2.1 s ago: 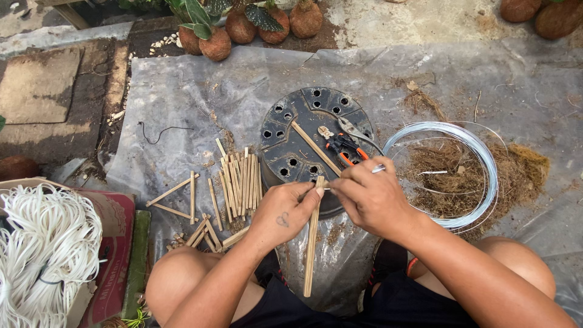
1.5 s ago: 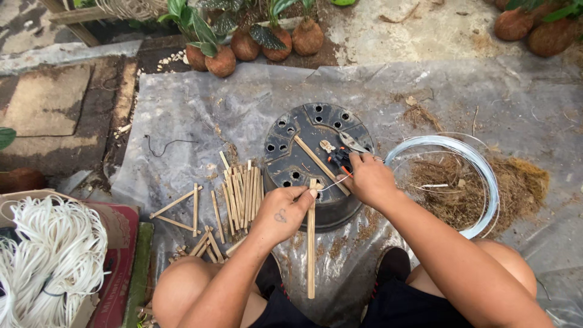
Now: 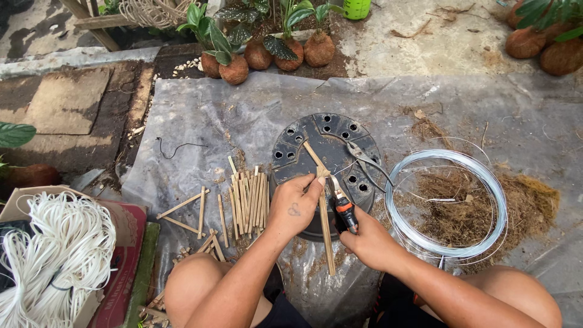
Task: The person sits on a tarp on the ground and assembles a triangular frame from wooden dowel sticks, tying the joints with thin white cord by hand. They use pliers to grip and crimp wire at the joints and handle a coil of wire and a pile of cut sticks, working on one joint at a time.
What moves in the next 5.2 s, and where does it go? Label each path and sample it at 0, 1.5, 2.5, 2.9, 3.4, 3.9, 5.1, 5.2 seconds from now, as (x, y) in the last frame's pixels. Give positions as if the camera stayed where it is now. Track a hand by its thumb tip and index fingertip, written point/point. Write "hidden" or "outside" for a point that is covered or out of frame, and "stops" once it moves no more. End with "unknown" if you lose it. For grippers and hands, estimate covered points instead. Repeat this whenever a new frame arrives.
bundle of wooden sticks: (325, 221) (326, 226) (322, 222) (323, 230) (314, 225) (287, 221) (323, 247) (323, 249)
orange and black wire cutters: (343, 204) (338, 205) (338, 201) (346, 176) (353, 173) stops
left hand: (321, 178)/(316, 181) (319, 182)/(317, 192) (317, 180)/(314, 181) (324, 191)/(320, 187) (319, 193)/(310, 183) (332, 204)/(324, 188) (332, 208)/(327, 210) (333, 209)/(328, 210)
right hand: (344, 235)/(341, 219) (339, 233)/(342, 218) (337, 229)/(336, 218) (345, 191)/(361, 172) (343, 175)/(342, 181) (343, 199)/(341, 205) (338, 205)/(335, 205) (339, 207)/(337, 206)

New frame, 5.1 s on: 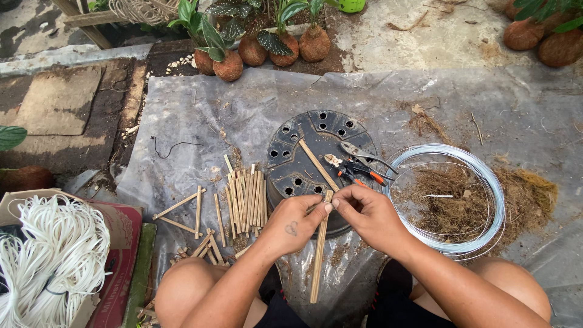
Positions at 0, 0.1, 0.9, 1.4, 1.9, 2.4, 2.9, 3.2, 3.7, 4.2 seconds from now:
bundle of wooden sticks: (321, 246) (320, 247) (317, 249) (321, 254) (317, 241) (300, 229) (301, 231) (304, 227) (302, 216) (299, 213)
grey metal pliers: (363, 157) (363, 157) (363, 157) (363, 157) (363, 157) (361, 152) (361, 153) (383, 133) (423, 133) (366, 171)
left hand: (329, 206)/(324, 208) (330, 207)/(325, 208) (322, 209)/(318, 212) (325, 213)/(323, 217) (319, 201)/(317, 206) (300, 191)/(294, 198) (303, 194)/(297, 198) (305, 191)/(301, 189) (305, 187)/(300, 176) (299, 181)/(295, 178)
right hand: (335, 203)/(332, 202) (336, 205)/(334, 204) (331, 213)/(332, 205) (330, 216)/(338, 210) (362, 172)/(363, 164) (376, 160)/(379, 150) (371, 163)/(385, 156) (393, 142)/(391, 137) (414, 173)/(403, 127) (378, 195)/(360, 163)

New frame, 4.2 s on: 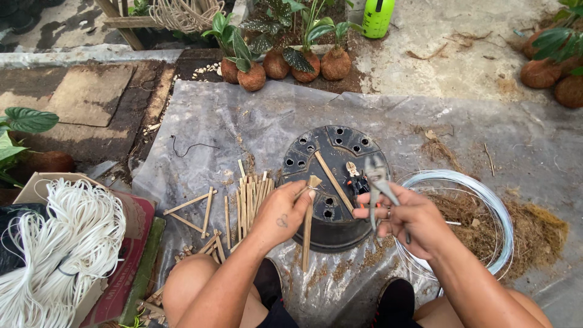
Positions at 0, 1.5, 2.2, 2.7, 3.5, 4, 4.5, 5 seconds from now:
bundle of wooden sticks: (308, 223) (301, 227) (304, 226) (301, 226) (287, 227) stops
grey metal pliers: (379, 189) (350, 220) (325, 205) (341, 221) (361, 205) stops
left hand: (311, 192)/(307, 189) (308, 200)/(305, 190) (308, 198)/(303, 190) (309, 199)/(305, 188) (328, 211)/(322, 193) (324, 216)/(323, 192) stops
right hand: (387, 214)/(371, 182) (370, 248)/(344, 222) (333, 225)/(335, 201) (354, 233)/(336, 224) (342, 207)/(343, 212) stops

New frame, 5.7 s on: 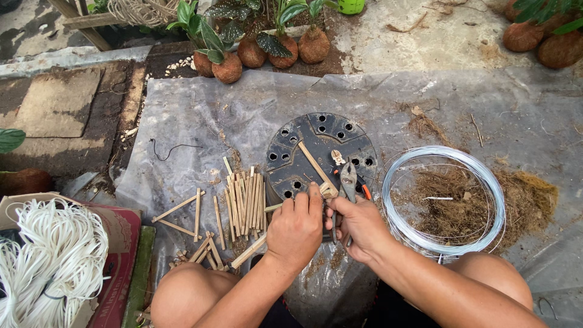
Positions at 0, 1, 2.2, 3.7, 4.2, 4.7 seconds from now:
bundle of wooden sticks: (279, 227) (262, 220) (264, 217) (302, 217) (306, 212) (308, 213)
grey metal pliers: (347, 193) (335, 221) (339, 222) (343, 200) (343, 226) (339, 227)
left hand: (318, 211)/(312, 183) (302, 200)/(298, 186) (309, 207)/(304, 187) (315, 198)/(312, 197) (310, 197)/(309, 182) (309, 200)/(309, 182)
right hand: (330, 200)/(330, 202) (345, 238)/(330, 241) (344, 237)/(337, 245) (381, 216)/(359, 184) (355, 236)/(325, 228) (347, 237)/(319, 233)

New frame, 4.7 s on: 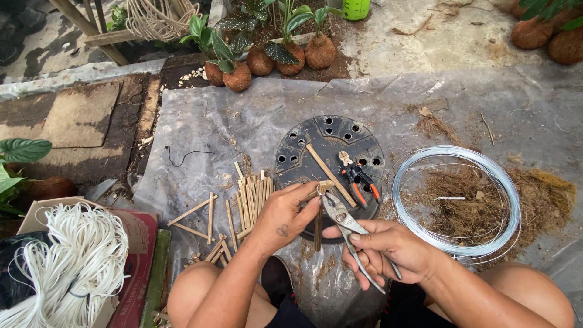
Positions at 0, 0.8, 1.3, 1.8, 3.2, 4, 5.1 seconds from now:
bundle of wooden sticks: (318, 214) (305, 222) (289, 212) (317, 218) (288, 221) (317, 219) (309, 216)
grey metal pliers: (349, 228) (348, 211) (348, 208) (358, 231) (352, 223) (356, 232) (353, 236)
left hand: (319, 201)/(318, 184) (319, 205)/(319, 190) (323, 205)/(318, 201) (323, 204)/(325, 185) (326, 211)/(324, 201) (322, 206)/(317, 188) (322, 212)/(323, 185)
right hand: (357, 237)/(329, 234) (362, 235)/(356, 225) (388, 226)/(363, 188) (370, 240)/(342, 237) (359, 242)/(357, 238) (356, 243)/(343, 235) (365, 243)/(338, 244)

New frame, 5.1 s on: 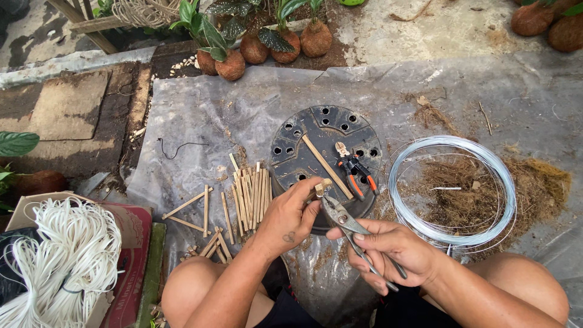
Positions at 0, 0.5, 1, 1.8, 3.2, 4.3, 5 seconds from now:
bundle of wooden sticks: (305, 208) (290, 214) (313, 219) (305, 207) (294, 213) (318, 206) (298, 212)
grey metal pliers: (350, 228) (352, 228) (345, 216) (347, 231) (352, 224) (352, 224) (345, 211)
left hand: (318, 203)/(319, 177) (316, 208)/(325, 183) (318, 202)/(319, 181) (316, 199)/(318, 176) (312, 209)/(324, 186) (321, 202)/(323, 180) (318, 205)/(320, 189)
right hand: (361, 234)/(335, 235) (353, 241)/(346, 245) (360, 241)/(354, 225) (363, 239)/(330, 238) (357, 239)/(356, 246) (356, 239)/(350, 245) (380, 234)/(358, 201)

